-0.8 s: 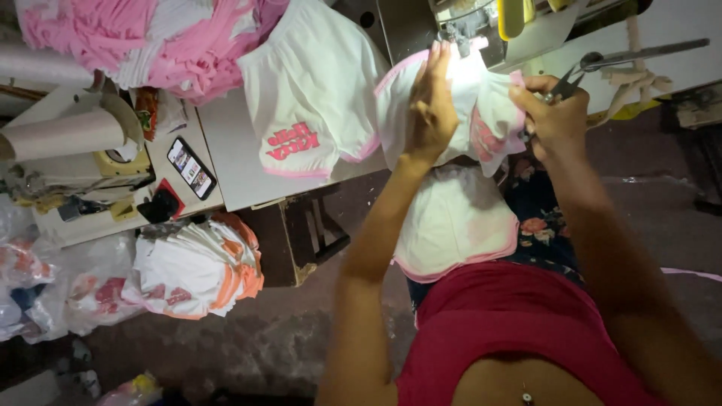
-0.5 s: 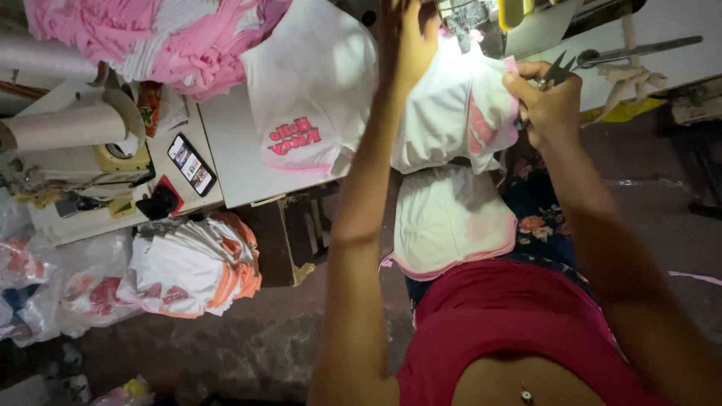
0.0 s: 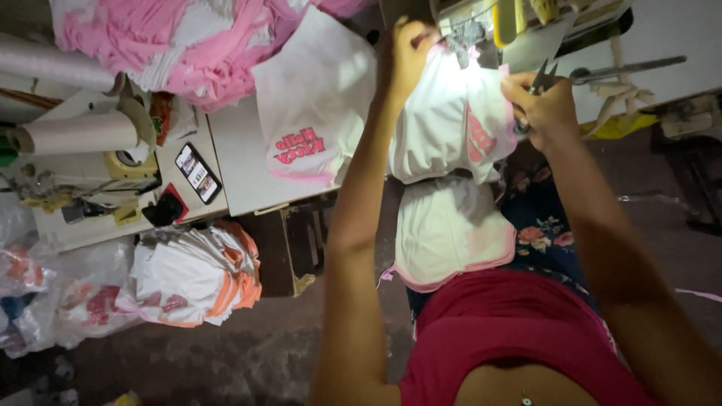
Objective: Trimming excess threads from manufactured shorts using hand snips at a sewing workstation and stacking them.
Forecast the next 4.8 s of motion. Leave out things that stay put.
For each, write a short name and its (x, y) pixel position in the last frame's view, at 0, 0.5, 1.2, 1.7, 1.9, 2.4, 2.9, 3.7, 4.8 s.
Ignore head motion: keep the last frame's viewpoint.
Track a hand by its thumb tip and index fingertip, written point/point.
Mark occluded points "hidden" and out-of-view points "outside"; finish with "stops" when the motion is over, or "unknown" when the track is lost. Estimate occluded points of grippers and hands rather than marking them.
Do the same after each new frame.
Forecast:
white shorts with pink trim: (451, 115) (447, 118) (417, 78) (399, 62) (392, 72) (415, 112) (440, 106) (422, 132) (288, 143)
dark metal thread snips: (541, 82) (540, 82) (523, 106) (506, 89) (523, 96) (501, 99) (515, 99) hidden (429, 128)
left hand: (434, 35)/(428, 39) (471, 71)/(481, 65) (441, 144)/(461, 111) (387, 107)/(411, 66) (387, 64)/(361, 47) (390, 134)/(392, 127) (460, 83)/(449, 54) (410, 106)/(403, 62) (197, 203)/(207, 190)
right hand: (502, 87)/(501, 89) (501, 82)/(505, 85) (482, 106)/(490, 119) (468, 85)/(488, 104) (478, 91)/(495, 107) (474, 89)/(463, 110) (486, 97)/(495, 101) (450, 149)/(450, 148) (390, 119)/(366, 118)

